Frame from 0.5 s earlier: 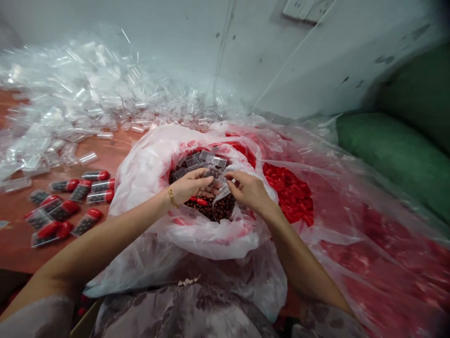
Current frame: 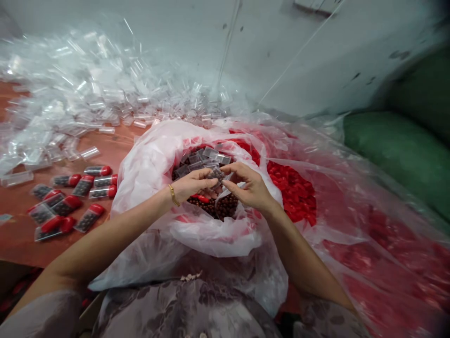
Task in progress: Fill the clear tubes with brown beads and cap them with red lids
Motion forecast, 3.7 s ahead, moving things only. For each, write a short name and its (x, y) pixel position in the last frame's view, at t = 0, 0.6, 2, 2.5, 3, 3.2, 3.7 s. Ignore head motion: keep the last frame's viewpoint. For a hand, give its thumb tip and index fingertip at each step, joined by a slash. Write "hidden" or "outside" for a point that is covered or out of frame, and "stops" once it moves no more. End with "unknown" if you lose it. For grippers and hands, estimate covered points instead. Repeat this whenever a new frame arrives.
clear tube of brown beads: (217, 176) (213, 177) (195, 164) (200, 168) (202, 174) (201, 178) (208, 186)
red lid: (202, 198) (202, 198) (194, 197) (213, 162) (212, 170) (212, 173) (216, 184)
left hand: (223, 182)/(219, 182) (223, 185)/(217, 187) (207, 172)/(205, 165) (215, 178)/(213, 174) (221, 182)/(217, 178) (221, 187)/(219, 182) (228, 201)/(222, 199)
right hand: (224, 181)/(221, 172) (216, 187)/(225, 182) (196, 200)/(196, 199) (221, 168)/(213, 158) (222, 178)/(212, 164) (222, 184)/(212, 167) (243, 162)/(224, 163)

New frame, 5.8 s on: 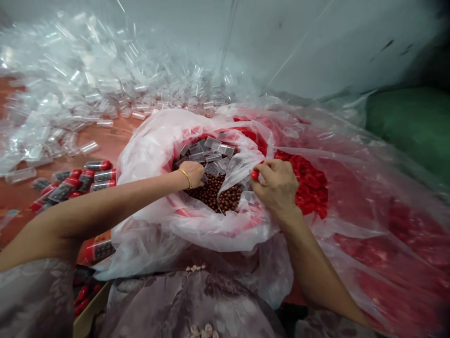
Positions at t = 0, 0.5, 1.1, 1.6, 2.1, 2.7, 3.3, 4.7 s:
clear tube of brown beads: hidden hidden (213, 174) (212, 170) (206, 167) (205, 167) (206, 170) (187, 160)
red lid: (255, 175) (255, 174) (262, 164) (225, 160) (220, 160) (220, 163) (212, 164) hidden
left hand: (204, 183)/(197, 177) (204, 191)/(206, 196) (223, 189)/(222, 176) (219, 186)/(218, 174) (218, 181)/(213, 170) (214, 177)/(211, 165) (208, 183)/(213, 173) (188, 163)/(198, 155)
right hand: (254, 173)/(253, 173) (249, 174)/(249, 176) (259, 172)/(253, 169) (228, 166)/(223, 165) (224, 156)/(231, 153) (223, 172)/(224, 165) (217, 168)/(208, 162) (202, 204)/(206, 208)

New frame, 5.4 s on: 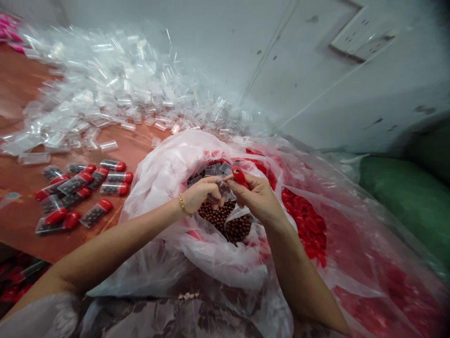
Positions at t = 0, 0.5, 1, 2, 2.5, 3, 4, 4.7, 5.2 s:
clear tube of brown beads: (222, 187) (220, 190) (218, 195) (214, 210) hidden hidden hidden (65, 196) (65, 196)
red lid: (238, 176) (227, 183) (225, 193) (217, 213) hidden hidden hidden (78, 202) (78, 202)
clear tube of brown beads: hidden hidden hidden hidden hidden hidden (216, 217) (230, 186) (226, 189)
red lid: hidden hidden hidden hidden hidden hidden (273, 196) (253, 202) (252, 198)
left hand: (219, 197)/(226, 191) (227, 203)/(229, 194) (225, 209)/(225, 205) (222, 215)/(220, 213) unknown
right hand: (227, 179)/(224, 185) (234, 188)/(223, 177) (232, 204)/(221, 187) (234, 179)/(213, 171) (301, 226)/(299, 217) (314, 222)/(313, 218) (266, 198)/(265, 197) (245, 204)/(245, 203) (254, 200)/(245, 202)

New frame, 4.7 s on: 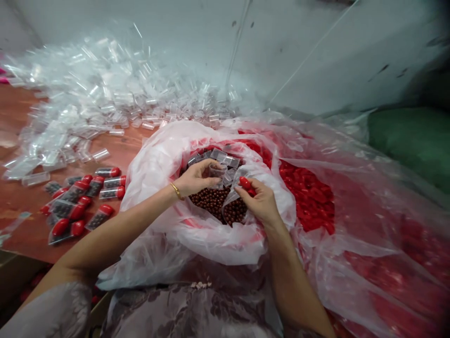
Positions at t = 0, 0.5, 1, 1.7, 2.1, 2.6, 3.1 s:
clear tube of brown beads: (214, 172) (213, 176) (215, 176) (209, 176) (211, 178) (209, 178) (208, 181)
red lid: (245, 183) (240, 180) (250, 173) (224, 176) (231, 170) (219, 173) (215, 178)
left hand: (225, 185)/(222, 174) (221, 184)/(222, 175) (224, 186)/(221, 175) (224, 185)/(221, 178) (226, 187)/(221, 181) (225, 186)/(224, 182) (224, 194)/(216, 189)
right hand: (236, 187)/(237, 186) (243, 181)/(237, 185) (244, 174)/(243, 174) (231, 178)/(228, 176) (236, 176)/(232, 170) (227, 184)/(218, 169) (223, 191)/(211, 171)

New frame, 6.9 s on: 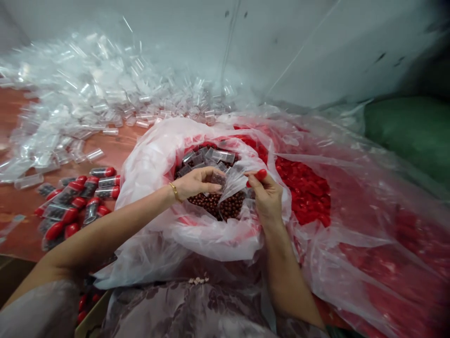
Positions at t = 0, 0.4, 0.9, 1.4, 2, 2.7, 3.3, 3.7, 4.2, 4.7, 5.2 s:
clear tube of brown beads: (215, 178) (213, 181) (210, 179) (208, 182) (213, 198) hidden hidden hidden hidden hidden hidden
red lid: (260, 175) (237, 172) (218, 174) (214, 180) (220, 197) hidden hidden hidden hidden hidden hidden
clear tube of brown beads: hidden hidden hidden hidden hidden hidden hidden (209, 182) (206, 203) (218, 180) (212, 173)
red lid: hidden hidden hidden hidden hidden hidden (297, 158) (261, 166) (264, 166) (257, 167) (242, 168)
left hand: (223, 190)/(226, 179) (223, 195)/(225, 183) (226, 194)/(224, 181) (221, 195)/(221, 187) (214, 205)/(213, 200) unknown
right hand: (249, 175)/(246, 175) (243, 169)/(244, 168) (225, 188)/(222, 172) (221, 195)/(216, 178) (216, 166)/(203, 159) (295, 182)/(291, 176) (288, 169)/(286, 166) (251, 171)/(249, 172) (253, 170)/(250, 171) (259, 168)/(246, 171) (244, 173)/(238, 174)

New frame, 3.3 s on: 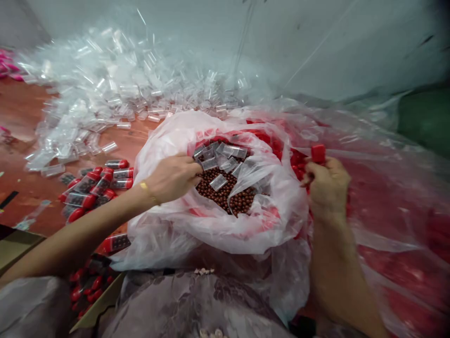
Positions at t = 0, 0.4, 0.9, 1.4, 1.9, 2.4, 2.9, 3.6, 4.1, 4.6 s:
clear tube of brown beads: hidden (219, 177) (216, 198) (231, 173) (224, 167) (226, 170) (225, 174) (227, 190) (195, 180) hidden
red lid: (318, 153) (277, 161) (280, 160) (272, 162) (256, 162) (235, 163) (234, 172) (235, 189) (207, 177) hidden
left hand: (198, 176)/(197, 176) (215, 180)/(214, 177) (211, 200)/(217, 205) (240, 185)/(242, 175) (235, 179)/(232, 166) (236, 182)/(233, 172) (235, 183)/(228, 181) (236, 201)/(229, 194) (207, 189)/(206, 181) (138, 171)/(137, 160)
right hand: (306, 164)/(304, 162) (265, 166)/(263, 166) (268, 164)/(264, 166) (275, 163)/(260, 166) (258, 168)/(251, 168) (240, 170)/(233, 159) (237, 185)/(227, 172) (234, 156)/(217, 152) (315, 152)/(288, 147) (320, 184)/(319, 186)

